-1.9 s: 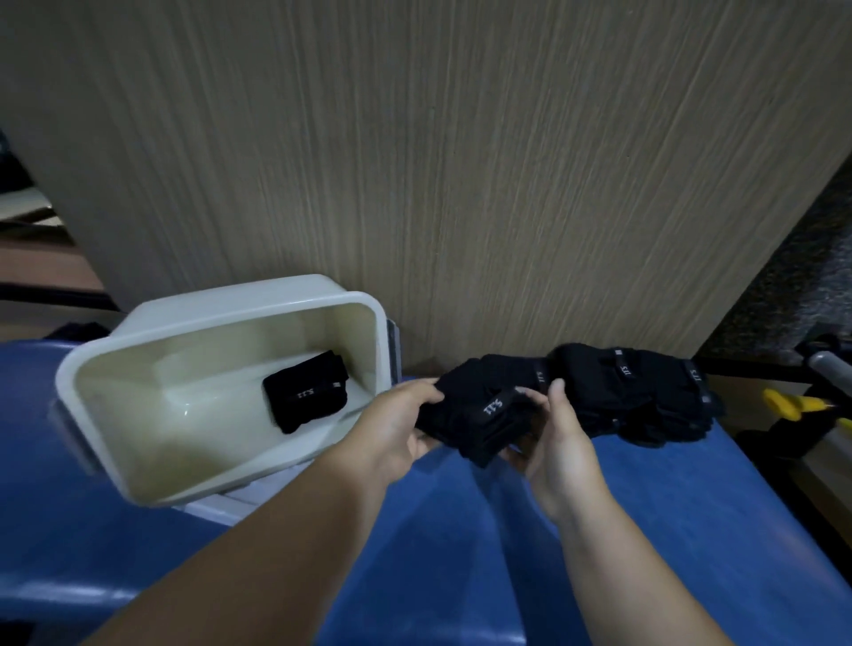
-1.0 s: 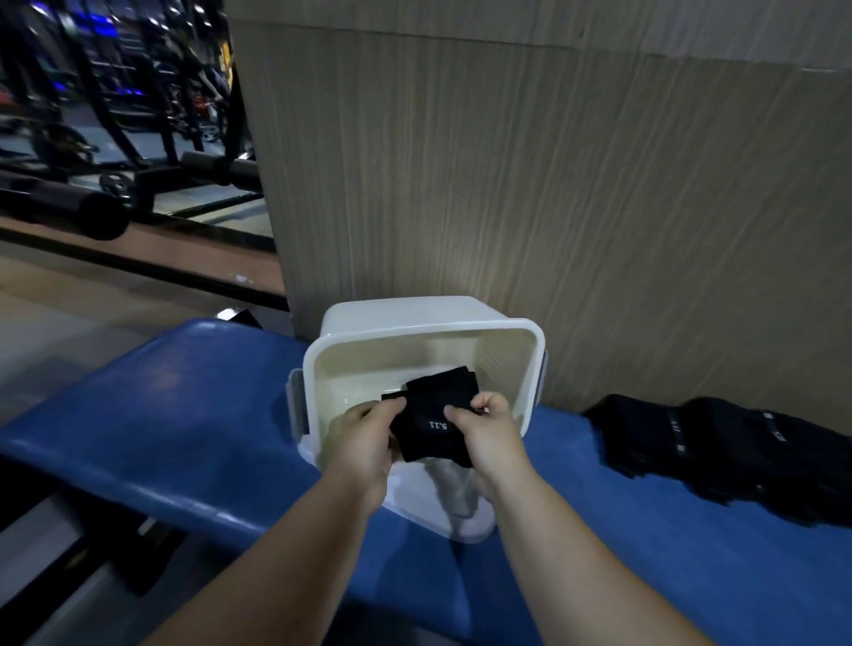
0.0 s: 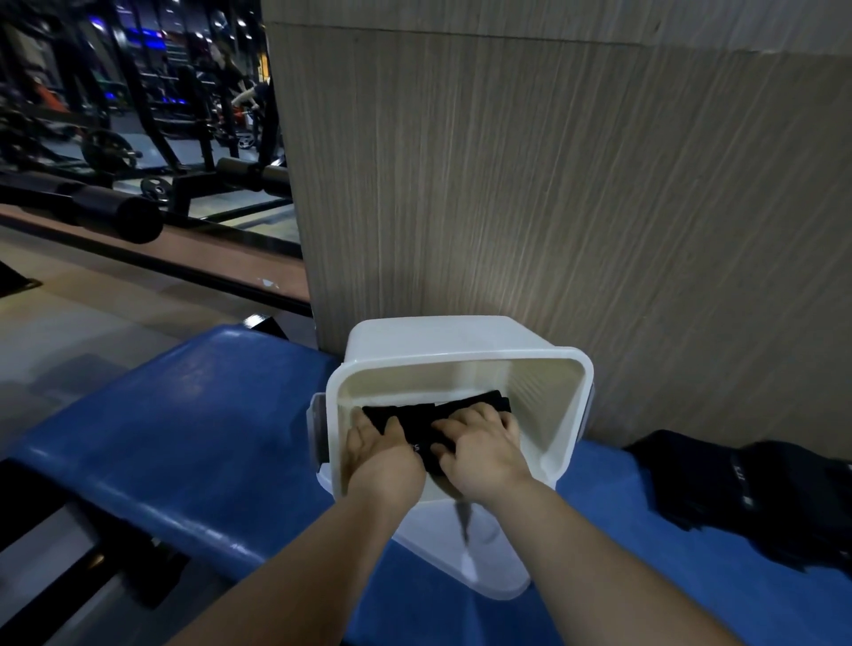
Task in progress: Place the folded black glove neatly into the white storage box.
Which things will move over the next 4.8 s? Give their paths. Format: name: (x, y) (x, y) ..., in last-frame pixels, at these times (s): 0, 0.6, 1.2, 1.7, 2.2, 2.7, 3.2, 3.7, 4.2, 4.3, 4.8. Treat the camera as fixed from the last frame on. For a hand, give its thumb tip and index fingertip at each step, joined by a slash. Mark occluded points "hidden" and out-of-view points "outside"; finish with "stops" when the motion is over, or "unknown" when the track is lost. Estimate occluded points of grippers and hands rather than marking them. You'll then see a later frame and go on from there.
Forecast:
folded black glove: (406, 430) (390, 427) stops
folded black glove: (700, 474) (700, 474) (700, 474) (700, 474) (700, 474) (700, 474) (700, 474) (711, 468) (684, 462) (678, 473) (605, 546)
left hand: (404, 435)/(383, 404) (435, 428)/(434, 397) (431, 426)/(434, 398) (434, 421)/(434, 391) (518, 456)/(508, 435) (641, 501)/(624, 491) (694, 469)/(668, 477) (711, 469)/(684, 467) (666, 452)/(657, 446) (649, 459)/(647, 451) (574, 511)/(585, 512)
right hand: (436, 437)/(431, 415) (448, 439)/(449, 408) (450, 443)/(450, 412) (453, 436)/(457, 400) (564, 486)/(553, 462) (704, 531)/(699, 512) (713, 527)/(712, 501) (712, 529)/(710, 502) (738, 528)/(723, 516) (757, 510)/(719, 508) (653, 541)/(619, 513)

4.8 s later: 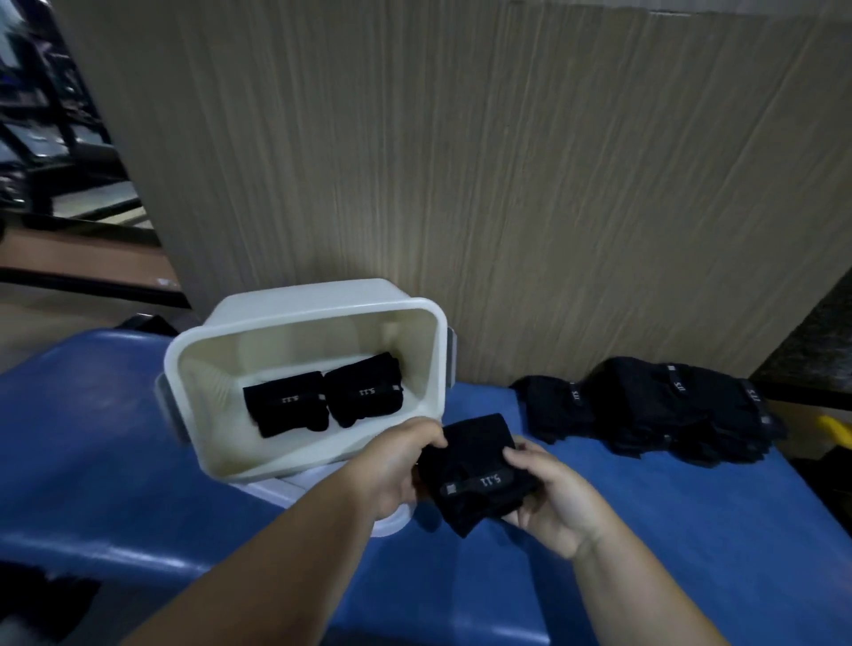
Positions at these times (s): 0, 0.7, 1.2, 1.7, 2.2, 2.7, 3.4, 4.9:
folded black glove: (475, 472) (372, 403) (356, 370) (355, 364) (355, 368) (366, 364) stops
left hand: (443, 446)/(452, 445) (348, 384)/(326, 381) (338, 362)/(318, 349) (340, 365)/(327, 360) (342, 370)/(339, 349) (344, 377)/(336, 354) (378, 393)/(353, 373) (545, 412)/(526, 416)
right hand: (500, 455)/(479, 440) (387, 395)/(392, 399) (382, 352)/(379, 367) (369, 347)/(391, 329) (362, 373)/(375, 350) (361, 373)/(375, 350) (419, 398)/(414, 379) (576, 452)/(572, 415)

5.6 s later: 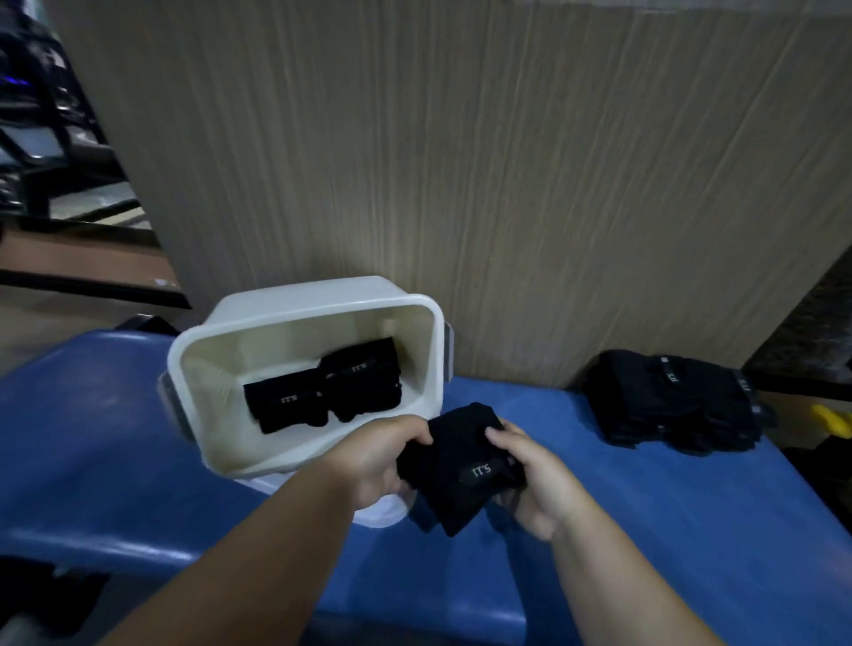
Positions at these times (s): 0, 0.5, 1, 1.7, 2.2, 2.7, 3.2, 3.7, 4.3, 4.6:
folded black glove: (462, 465) (358, 419) (297, 366) (296, 380) (286, 373) (286, 378) (278, 386) stops
left hand: (426, 444)/(445, 442) (320, 399)/(316, 395) (271, 366)/(251, 340) (280, 394)/(244, 353) (312, 359)/(311, 339) (323, 377)/(319, 346) (320, 381)/(314, 351) (326, 372)/(322, 343) (428, 399)/(423, 393) (526, 418)/(514, 419)
right hand: (481, 433)/(466, 421) (376, 402)/(397, 391) (318, 342)/(329, 347) (307, 375)/(318, 354) (331, 373)/(332, 345) (346, 378)/(342, 350) (345, 377)/(343, 350) (345, 369)/(343, 342) (484, 395)/(475, 379) (583, 418)/(573, 407)

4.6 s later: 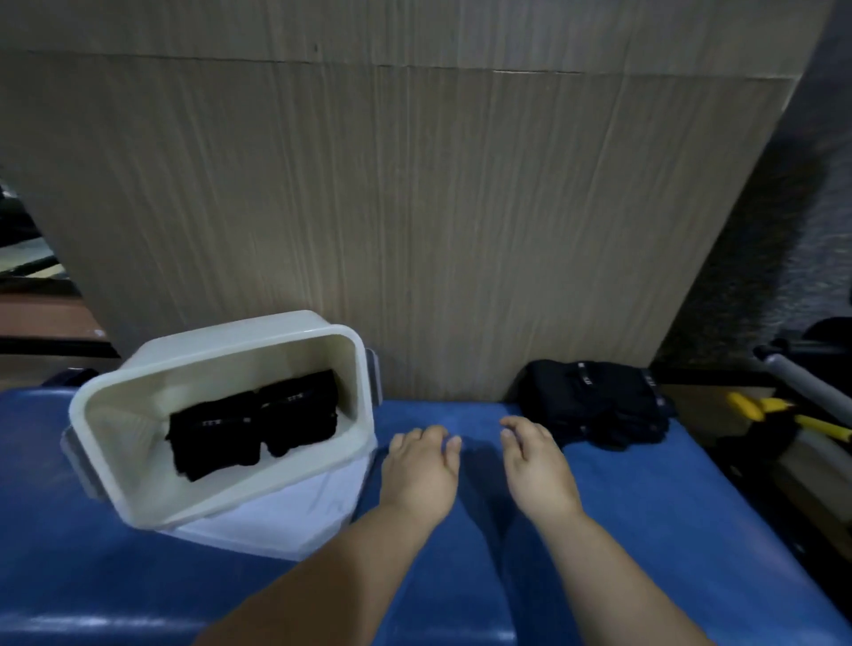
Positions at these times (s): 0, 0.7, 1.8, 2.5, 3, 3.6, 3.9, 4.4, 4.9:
folded black glove: (560, 389) (560, 389) (522, 392) (424, 502) (350, 469) (299, 404) (290, 381) (298, 384) (295, 386)
left hand: (453, 433)/(447, 436) (547, 392)/(543, 412) (497, 398)/(503, 384) (381, 495)/(407, 478) (306, 455)/(314, 448) (259, 401)/(265, 386) (257, 384)/(258, 364) (269, 391)/(268, 370) (273, 397)/(261, 370)
right hand: (506, 429)/(500, 419) (575, 427)/(568, 413) (589, 393)/(563, 397) (424, 477)/(413, 455) (350, 450)/(361, 439) (309, 381)/(329, 390) (287, 380)/(309, 356) (290, 393)/(309, 364) (286, 394)/(309, 358)

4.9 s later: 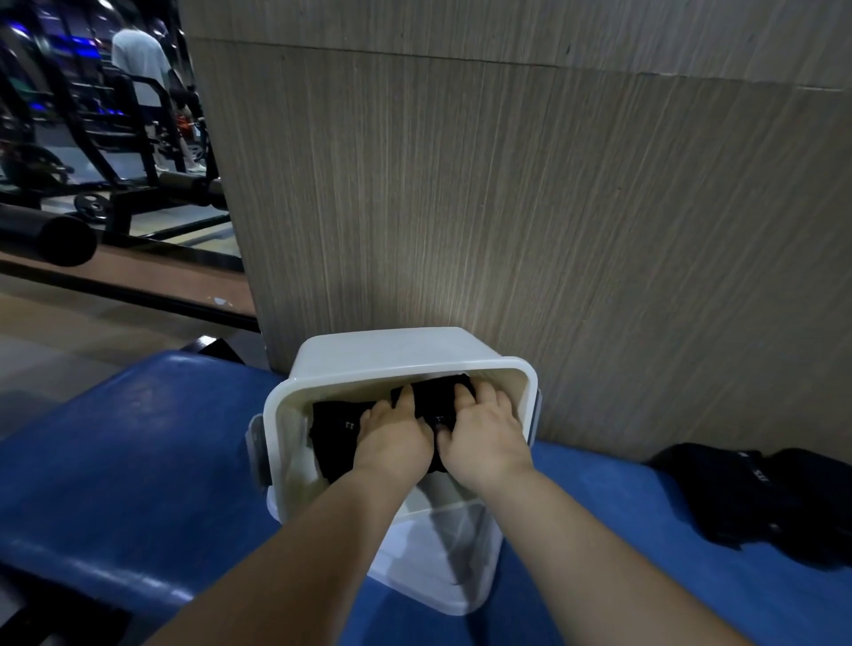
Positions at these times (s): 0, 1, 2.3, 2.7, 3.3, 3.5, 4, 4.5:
left hand: (418, 415)/(403, 382) (408, 410)/(402, 386) (467, 432)/(454, 410) (485, 442)/(459, 409) (541, 475)/(512, 424) (618, 506)/(586, 461) (715, 520)/(685, 503) (731, 482)/(687, 488)
right hand: (437, 417)/(458, 380) (439, 425)/(441, 390) (508, 448)/(501, 415) (627, 500)/(622, 467) (618, 498)/(617, 466) (664, 519)/(664, 490) (753, 551)/(754, 529) (749, 536)/(749, 511)

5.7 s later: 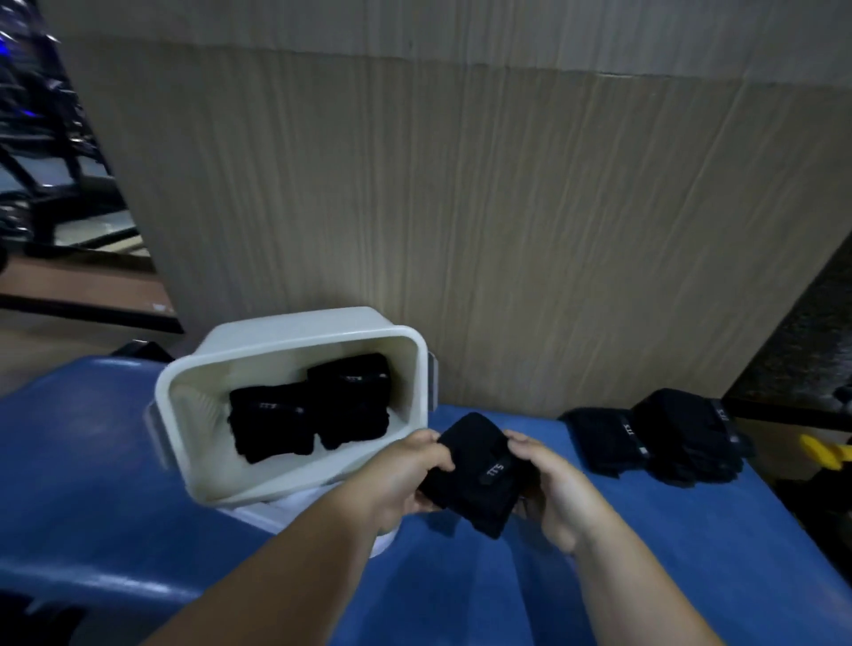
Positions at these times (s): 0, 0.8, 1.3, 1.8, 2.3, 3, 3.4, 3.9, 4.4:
folded black glove: (475, 473) (315, 424) (263, 390) (261, 387) (255, 391) stops
left hand: (449, 464)/(456, 452) (279, 410)/(277, 413) (249, 375)/(241, 358) (246, 384)/(233, 369) (252, 399)/(243, 376) (259, 412)/(252, 382) (260, 414)/(259, 385) (261, 407)/(260, 380) (270, 397)/(263, 373)
right hand: (500, 443)/(487, 436) (343, 410)/(354, 392) (293, 367)/(299, 360) (275, 392)/(283, 361) (279, 398)/(280, 372) (287, 406)/(288, 376) (287, 408)/(291, 381) (289, 405)/(291, 377) (315, 396)/(314, 374)

